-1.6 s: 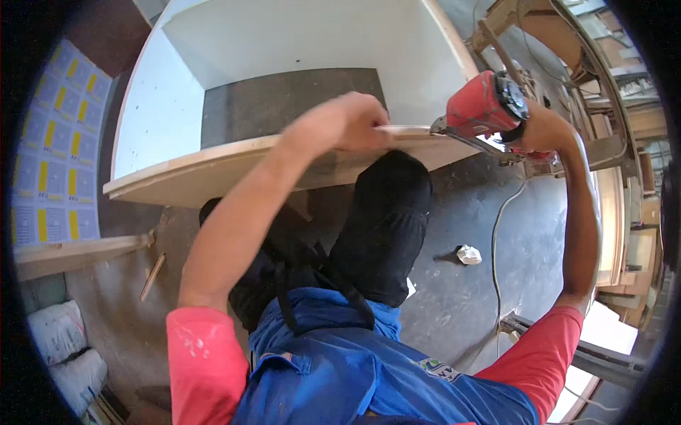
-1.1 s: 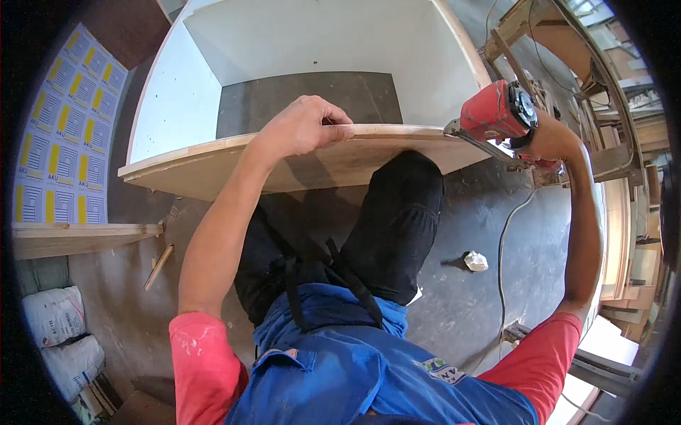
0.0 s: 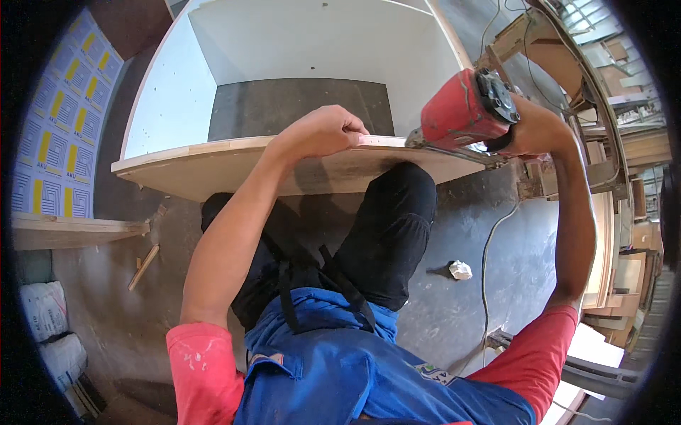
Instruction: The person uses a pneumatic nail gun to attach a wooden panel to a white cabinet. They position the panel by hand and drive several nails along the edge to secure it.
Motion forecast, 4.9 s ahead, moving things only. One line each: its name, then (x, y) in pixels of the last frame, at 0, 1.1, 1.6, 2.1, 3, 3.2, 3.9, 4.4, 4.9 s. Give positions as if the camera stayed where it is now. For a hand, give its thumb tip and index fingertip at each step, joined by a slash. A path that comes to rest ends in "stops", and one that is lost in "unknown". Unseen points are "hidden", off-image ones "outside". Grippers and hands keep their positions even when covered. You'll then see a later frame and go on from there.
red pneumatic nail gun: (468, 115) (430, 109) (435, 113) (449, 114) (441, 111) (444, 115) (439, 114) (386, 87) (334, 89)
left hand: (363, 139)/(365, 137) (360, 138)/(361, 138) (357, 136)/(360, 136) (361, 136)/(362, 136) (351, 133)/(350, 133) (287, 135)/(285, 136) (266, 141)/(265, 136) (268, 137)/(271, 134) (268, 136)/(271, 139)
right hand: (492, 154)/(479, 110) (456, 147)/(443, 107) (463, 142)/(447, 118) (472, 154)/(453, 112) (472, 155)/(452, 120) (468, 154)/(450, 117) (461, 151)/(447, 114) (420, 128)/(402, 86) (354, 126)/(343, 95)

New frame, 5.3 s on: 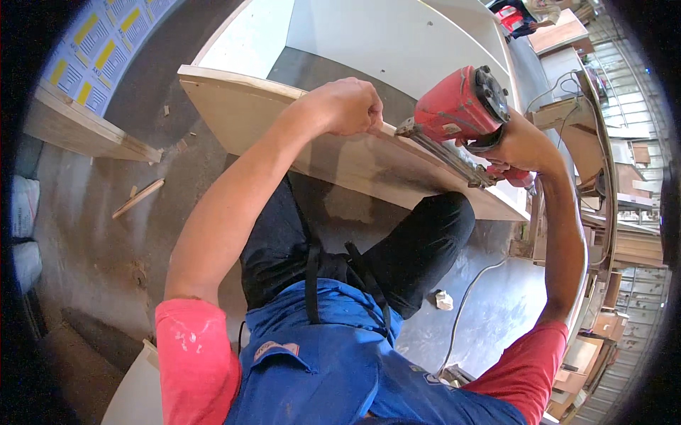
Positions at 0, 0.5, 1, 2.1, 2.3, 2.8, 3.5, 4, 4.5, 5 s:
red pneumatic nail gun: (461, 112) (466, 116) (456, 112) (428, 73) (395, 59) (389, 61) (403, 65) (398, 69) (362, 60) (377, 88)
left hand: (366, 117)/(366, 124) (362, 119)/(364, 125) (338, 99)/(336, 105) (311, 91)/(306, 94) (315, 91)/(308, 92) (318, 89)/(312, 89) (321, 93)/(315, 94) (318, 91)/(307, 92) (243, 94)/(243, 75) (272, 85)/(276, 85)
right hand: (464, 147)/(458, 112) (477, 154)/(468, 132) (473, 151)/(465, 134) (445, 125)/(435, 86) (419, 108)/(408, 86) (405, 107)/(400, 80) (423, 102)/(413, 90) (411, 102)/(418, 98) (385, 112)/(375, 107) (412, 128)/(410, 109)

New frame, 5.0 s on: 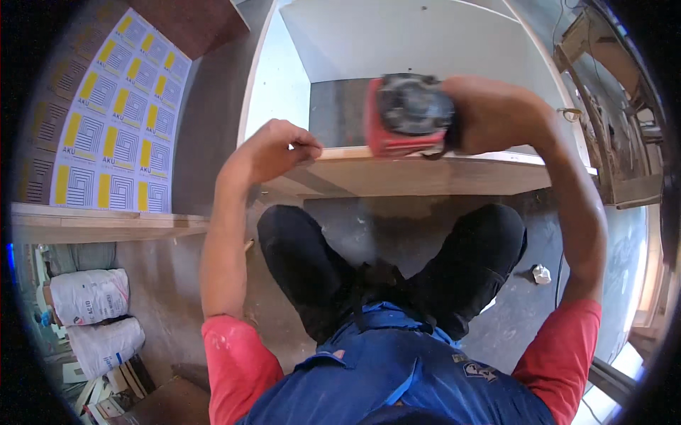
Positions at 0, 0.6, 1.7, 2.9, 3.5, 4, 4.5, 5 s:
red pneumatic nail gun: (410, 117) (444, 117) (351, 104) (353, 113) (360, 113) (360, 120) (350, 114) (359, 117)
left hand: (317, 147)/(321, 144) (299, 151)/(301, 148) (297, 154)/(300, 154) (300, 158)/(302, 155) (298, 158)/(301, 153) (267, 160)/(268, 159) (247, 159)/(252, 154) (261, 157)/(263, 157)
right hand: (457, 144)/(448, 124) (471, 146)/(462, 117) (369, 140)/(361, 99) (368, 158)/(361, 97) (380, 162)/(360, 105) (385, 161)/(367, 122) (374, 148)/(355, 115) (390, 158)/(362, 119)

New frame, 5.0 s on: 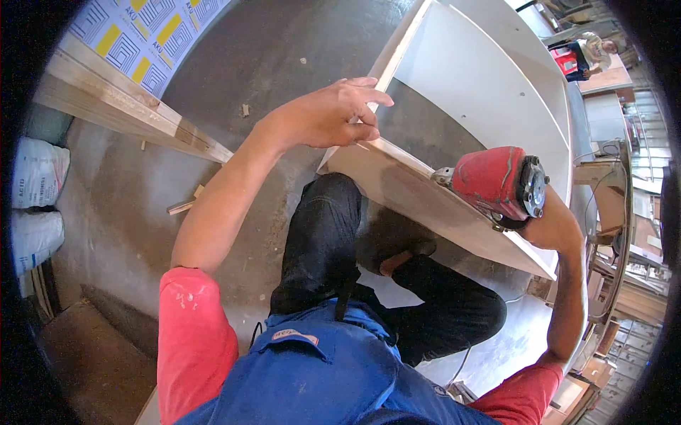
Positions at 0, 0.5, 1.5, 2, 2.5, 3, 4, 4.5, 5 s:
red pneumatic nail gun: (497, 185) (499, 186) (522, 185) (557, 277) (497, 323) (434, 274) hidden hidden hidden
left hand: (375, 137)/(367, 135) (369, 128)/(368, 130) (347, 136)/(351, 113) (374, 131)/(369, 100) (355, 121)/(351, 91) (344, 111)/(335, 82) (367, 158)/(340, 99) (319, 156)/(315, 144) (318, 163)/(313, 148)
right hand: (501, 229)/(496, 187) (502, 228)/(503, 186) (524, 227)/(516, 197) (555, 292)/(568, 270) (504, 333)/(505, 324) (421, 267)/(424, 264) (468, 281)/(480, 275) (355, 189)/(382, 156) (327, 177)/(339, 143)

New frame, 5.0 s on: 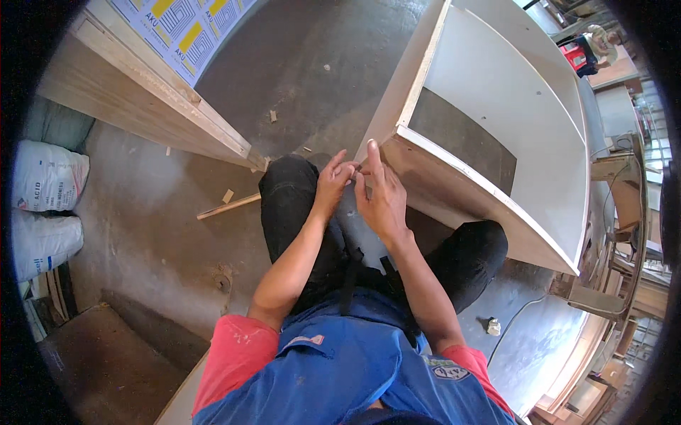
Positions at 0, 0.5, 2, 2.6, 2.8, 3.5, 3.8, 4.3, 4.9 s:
red pneumatic nail gun: hidden hidden hidden hidden (495, 286) (461, 275) (452, 272) (440, 268) (457, 268)
short wooden stick: (229, 206) (229, 206) (234, 230) (256, 240) (265, 247) stops
left hand: (349, 166)/(342, 153) (255, 178)/(251, 173) (231, 220)/(228, 213) (249, 206)/(246, 195) (249, 189)/(249, 176) (368, 124)/(379, 103) (418, 135)/(416, 130) (398, 126)/(395, 124) (383, 132)/(392, 123)
right hand: (362, 178)/(373, 144) (409, 234)/(419, 210) (365, 203)/(388, 165) (438, 218)/(481, 204) (444, 217)/(493, 216) (470, 245)/(470, 250) (493, 278)/(491, 276) (447, 277)/(451, 267) (439, 275)/(445, 265)

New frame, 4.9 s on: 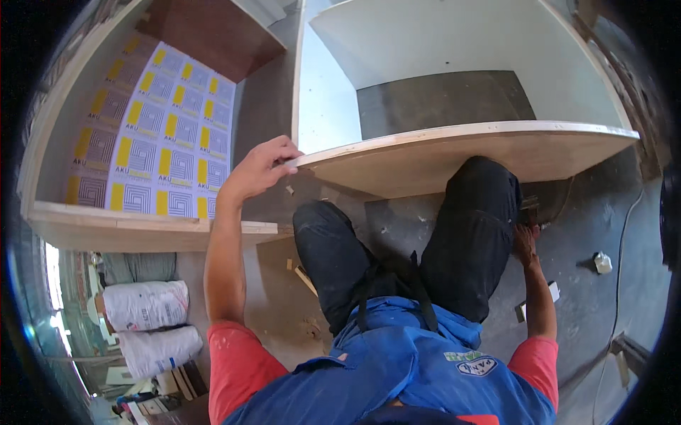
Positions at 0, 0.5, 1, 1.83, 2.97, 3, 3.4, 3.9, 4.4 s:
red pneumatic nail gun: (527, 221) (525, 232) (589, 243) (577, 48) (282, 125) (283, 124) (286, 120) (296, 118) (412, 169)
left hand: (295, 170)/(300, 158) (289, 169)/(293, 163) (296, 163)/(302, 158) (309, 152)/(310, 147) (313, 150)/(319, 153) (313, 151)/(318, 155) (316, 149)/(318, 156) (313, 153)/(318, 156) (303, 155)/(305, 156)
right hand: (512, 238)/(514, 225) (517, 239)/(515, 231) (597, 251)/(594, 241) unknown

